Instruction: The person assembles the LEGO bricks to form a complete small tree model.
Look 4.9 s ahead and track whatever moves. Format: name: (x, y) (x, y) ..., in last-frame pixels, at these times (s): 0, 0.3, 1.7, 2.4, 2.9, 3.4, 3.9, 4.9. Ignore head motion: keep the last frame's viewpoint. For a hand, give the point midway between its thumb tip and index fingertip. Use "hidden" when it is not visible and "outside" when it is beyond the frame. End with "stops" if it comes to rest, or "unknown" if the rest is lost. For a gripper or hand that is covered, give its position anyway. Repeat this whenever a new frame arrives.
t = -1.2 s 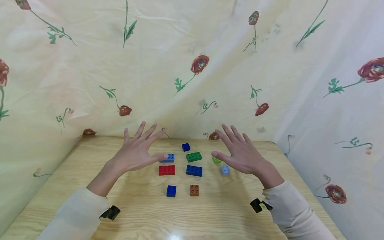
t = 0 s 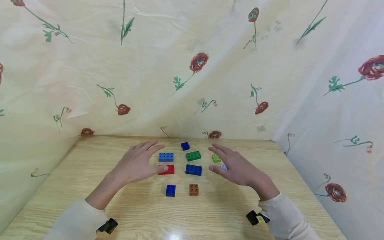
small dark blue square brick: (170, 191) (170, 191) (171, 191) (176, 189) (180, 190) (181, 194) stops
brown square brick: (194, 190) (194, 190) (194, 190) (192, 187) (185, 184) (181, 186) stops
left hand: (172, 157) (173, 168) (175, 190) (180, 189) (185, 190) stops
right hand: (215, 157) (208, 168) (202, 190) (200, 187) (193, 185) (190, 186) stops

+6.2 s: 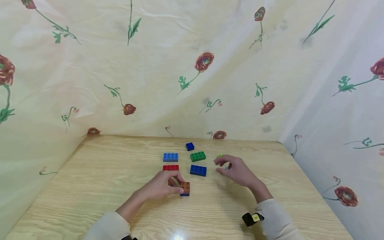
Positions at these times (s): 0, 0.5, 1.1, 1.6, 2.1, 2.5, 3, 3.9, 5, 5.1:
pale blue square brick: (230, 170) (230, 170) (230, 170) (228, 171) (226, 171) (222, 168) (208, 171) (185, 182) stops
right hand: (221, 166) (239, 164) (239, 170) (236, 171) (234, 171) (230, 169) (217, 171) (194, 184) stops

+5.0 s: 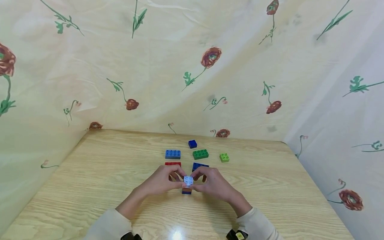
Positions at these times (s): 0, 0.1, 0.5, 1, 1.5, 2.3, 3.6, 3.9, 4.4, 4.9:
long red brick: (173, 165) (173, 165) (173, 165) (173, 165) (173, 165) (173, 166) (177, 173) stops
left hand: (192, 182) (192, 182) (191, 182) (191, 182) (185, 167) (184, 167) (189, 174) stops

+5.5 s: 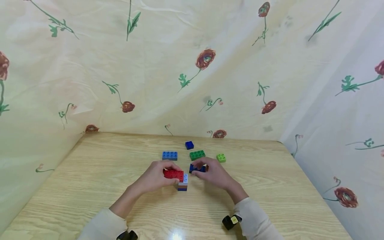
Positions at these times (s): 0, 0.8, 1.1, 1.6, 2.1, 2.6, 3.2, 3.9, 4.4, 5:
long dark blue brick: (197, 169) (198, 169) (197, 169) (198, 169) (198, 169) (195, 174) stops
left hand: (187, 177) (187, 177) (187, 177) (187, 177) (187, 177) (187, 177) (186, 177) (186, 177) (178, 176) (177, 176)
right hand: (198, 170) (205, 167) (204, 169) (204, 169) (205, 169) (201, 174) (197, 177) (198, 177) (198, 177) (207, 161)

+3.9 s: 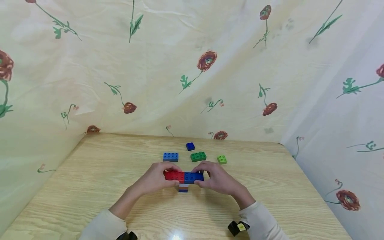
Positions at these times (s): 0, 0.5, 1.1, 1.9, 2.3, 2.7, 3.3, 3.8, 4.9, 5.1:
long green brick: (198, 157) (198, 157) (198, 157) (198, 156) (197, 157) (198, 158) (192, 154) (185, 164) (180, 173) (180, 173)
left hand: (187, 178) (179, 177) (178, 177) (178, 177) (178, 177) (178, 177) (178, 177) (178, 178) (178, 176) (180, 172)
right hand: (199, 178) (199, 178) (208, 162) (209, 153) (208, 156) (208, 156) (203, 155) (197, 165) (191, 174) (192, 175)

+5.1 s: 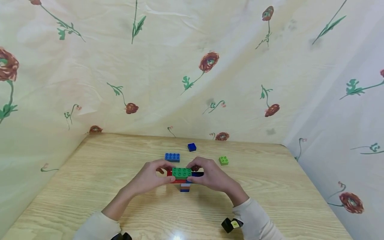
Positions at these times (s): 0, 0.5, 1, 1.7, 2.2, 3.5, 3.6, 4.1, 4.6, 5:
lime green square brick: (224, 161) (224, 161) (224, 161) (224, 161) (224, 161) (223, 161) (223, 161) (222, 162) (217, 160) (207, 163)
right hand: (193, 175) (192, 176) (192, 176) (193, 176) (193, 175) (230, 159) (230, 159) (229, 160) (223, 160) (212, 163)

